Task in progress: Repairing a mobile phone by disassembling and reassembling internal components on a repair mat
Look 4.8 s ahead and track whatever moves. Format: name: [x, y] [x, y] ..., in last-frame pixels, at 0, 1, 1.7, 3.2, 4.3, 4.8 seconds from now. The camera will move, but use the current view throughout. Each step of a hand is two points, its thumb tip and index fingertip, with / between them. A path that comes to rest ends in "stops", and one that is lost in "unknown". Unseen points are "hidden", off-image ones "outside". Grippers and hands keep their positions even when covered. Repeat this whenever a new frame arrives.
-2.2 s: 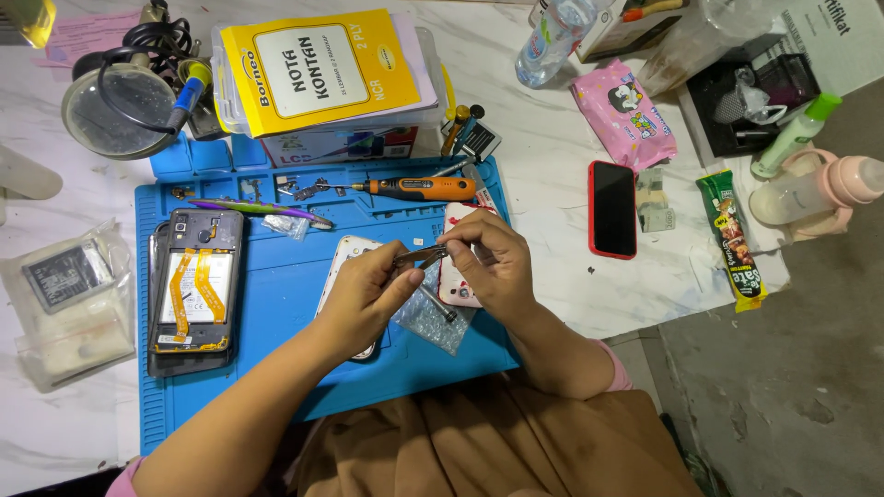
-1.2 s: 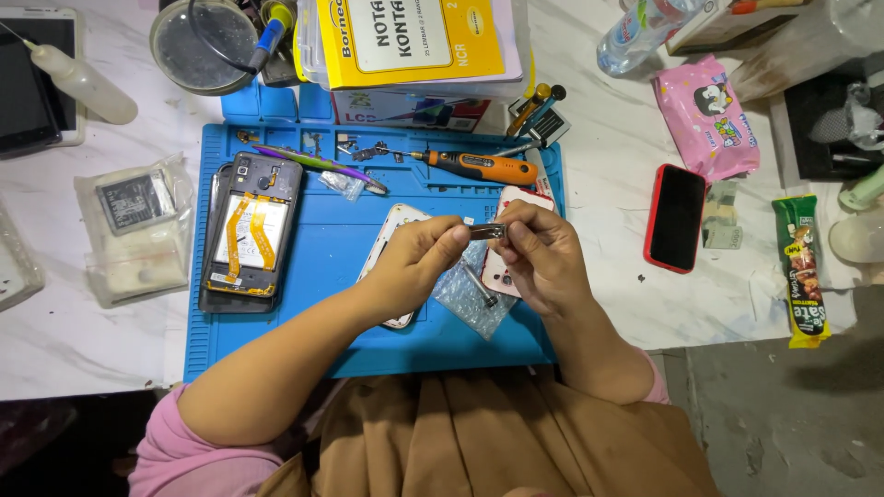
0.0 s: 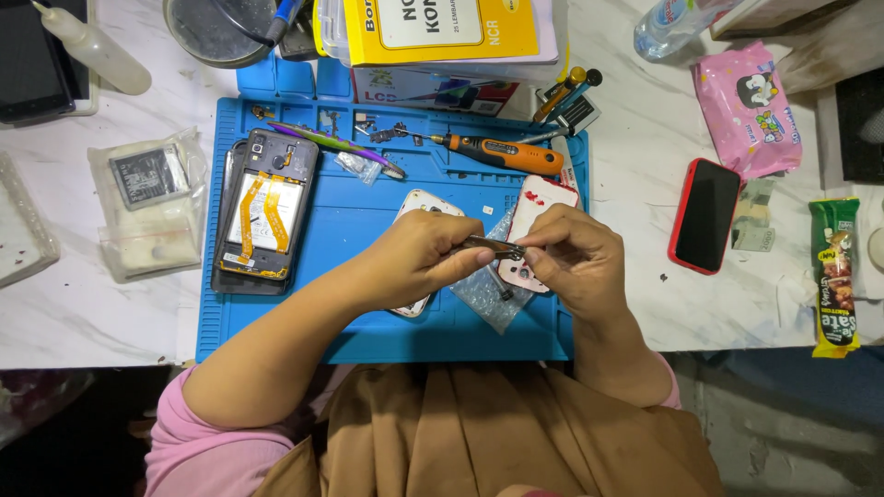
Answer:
metal nail clipper: [495, 246] [482, 248] [463, 260] [471, 267] [459, 264] [461, 262]
left hand: [487, 247]/[470, 262] [474, 246]/[459, 264] [466, 263]/[443, 273] [467, 253]/[430, 273] [464, 277]/[424, 273] [465, 274]/[423, 268]
right hand: [522, 249]/[520, 242] [499, 275]/[502, 265] [481, 276]/[481, 274] [488, 284]/[488, 276] [475, 282]/[481, 282] [475, 275]/[479, 278]

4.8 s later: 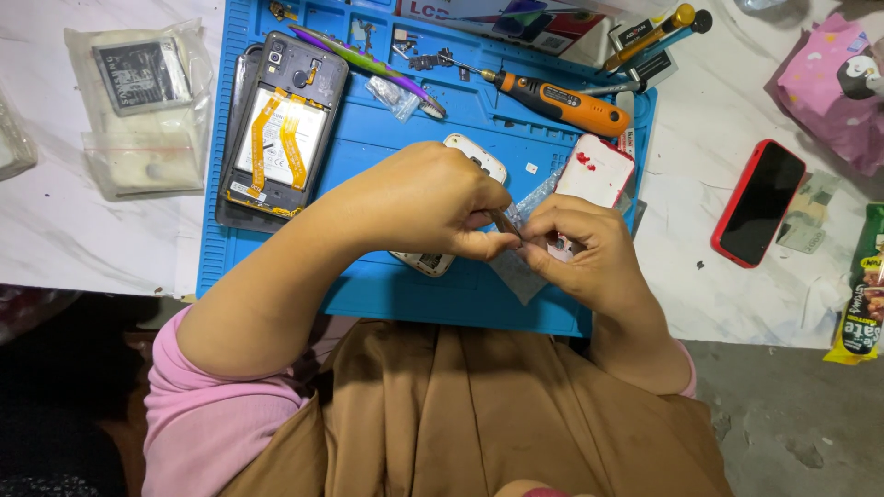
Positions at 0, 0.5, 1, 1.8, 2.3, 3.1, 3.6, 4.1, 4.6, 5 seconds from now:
metal nail clipper: [506, 226] [510, 240] [528, 236] [526, 227] [525, 219] [545, 213] [531, 213] [528, 186] [531, 214] [529, 200]
left hand: [508, 241]/[461, 228] [510, 235]/[461, 238] [523, 220]/[475, 234] [524, 221]/[482, 231] [525, 215]/[499, 221] [528, 196]/[502, 223] [548, 229]/[526, 223] [551, 189]/[564, 170] [547, 216]/[552, 207] [539, 198]/[547, 168]
right hand: [514, 241]/[519, 245] [514, 251]/[520, 254] [533, 250]/[532, 243] [533, 247]/[535, 239] [534, 240]/[537, 233] [561, 227]/[559, 225] [545, 229]/[556, 208] [551, 217]/[576, 216] [516, 258]/[527, 250] [505, 263]/[514, 246]

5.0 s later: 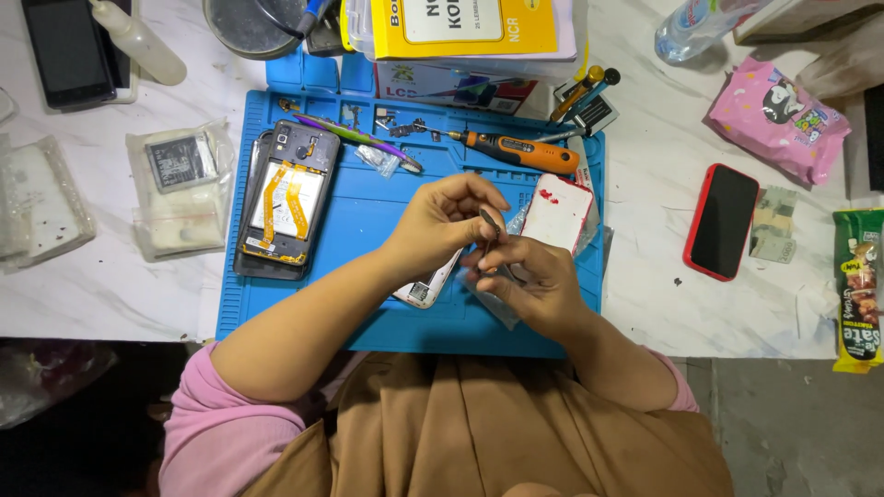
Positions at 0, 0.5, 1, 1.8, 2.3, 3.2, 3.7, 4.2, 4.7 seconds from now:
metal nail clipper: [490, 229] [490, 264] [490, 275] [468, 279] [463, 283] [468, 276] [467, 283] [463, 288] [475, 282]
left hand: [497, 227]/[504, 204] [522, 246]/[517, 237] [523, 250]/[522, 248] [509, 266]/[502, 264] [502, 276]/[492, 272] [510, 248]/[504, 255] [511, 260]/[506, 265] [510, 276]/[502, 277] [517, 253]/[513, 259]
right hand: [475, 284]/[482, 269] [522, 240]/[514, 230] [518, 241]/[518, 236] [505, 265]/[510, 261] [502, 274]/[505, 267] [508, 257]/[515, 247] [510, 264]/[519, 257] [506, 278]/[525, 271] [519, 257]/[523, 251]

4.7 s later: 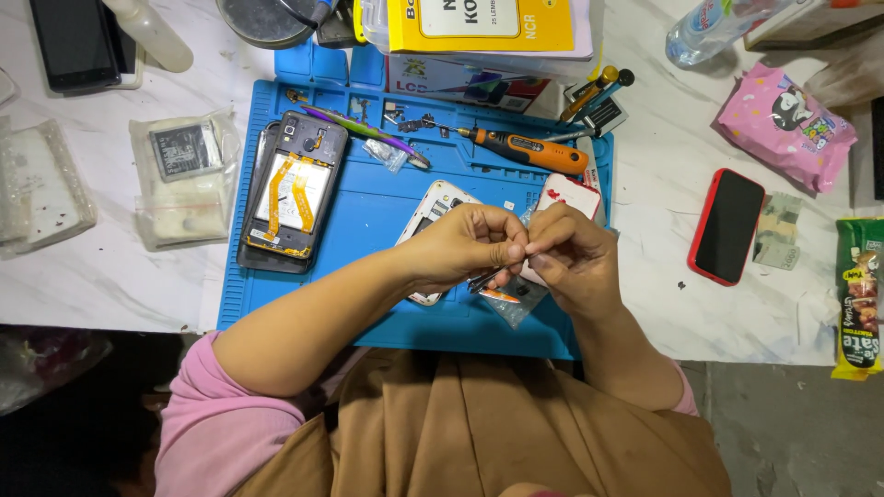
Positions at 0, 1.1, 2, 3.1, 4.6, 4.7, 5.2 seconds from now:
metal nail clipper: [483, 279] [488, 279] [493, 280] stops
right hand: [529, 255]/[533, 249] [532, 247]/[534, 246] [535, 239]/[535, 242] [539, 234]/[538, 238] [531, 233]/[532, 232] [532, 229]/[531, 230] [531, 234]/[531, 237]

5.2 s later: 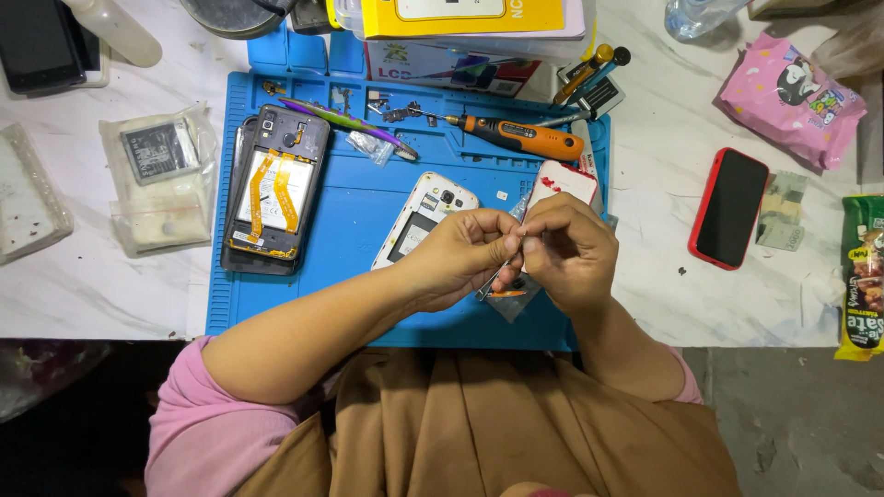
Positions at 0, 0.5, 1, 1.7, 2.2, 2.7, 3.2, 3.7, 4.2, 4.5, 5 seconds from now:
metal nail clipper: [492, 279] [479, 281] [474, 279] [475, 283] [473, 277] [475, 278] [481, 278] [517, 258] [520, 253] [519, 262] [517, 253]
left hand: [521, 237]/[522, 246] [523, 250]/[515, 256] [518, 246]/[511, 255] [519, 244]/[516, 252] [521, 246]/[516, 249] [514, 242]/[514, 244] [517, 245]/[518, 245] [528, 247]/[522, 240] [530, 250]/[521, 244] [529, 254]/[516, 252] [524, 247]/[512, 247]
right hand: [523, 228]/[522, 232] [521, 248]/[524, 242] [513, 253]/[520, 243] [524, 248]/[526, 240] [511, 251]/[528, 247] [609, 244]/[598, 238] [605, 249]/[597, 239] [537, 248]/[576, 251] [530, 246]/[562, 277] [533, 254]/[567, 283] [551, 251]/[588, 241]

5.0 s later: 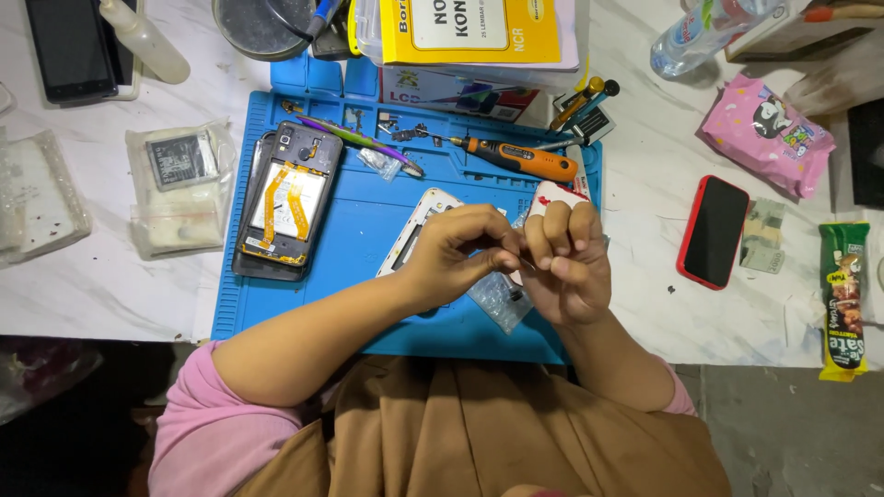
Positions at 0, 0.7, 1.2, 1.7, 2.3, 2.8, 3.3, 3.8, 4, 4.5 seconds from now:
metal nail clipper: [517, 261] [518, 264] [526, 279] [518, 262] [522, 269] [524, 270] [518, 257] [507, 273] [506, 277] [510, 281]
right hand: [549, 261]/[582, 253] [540, 267]/[577, 259] [531, 272]/[566, 299] [560, 257]/[584, 252] [540, 265]/[564, 261] [528, 273]/[541, 294] [588, 258]/[586, 247] [609, 250]/[592, 248] [621, 258]/[604, 256] [608, 251]/[592, 257]

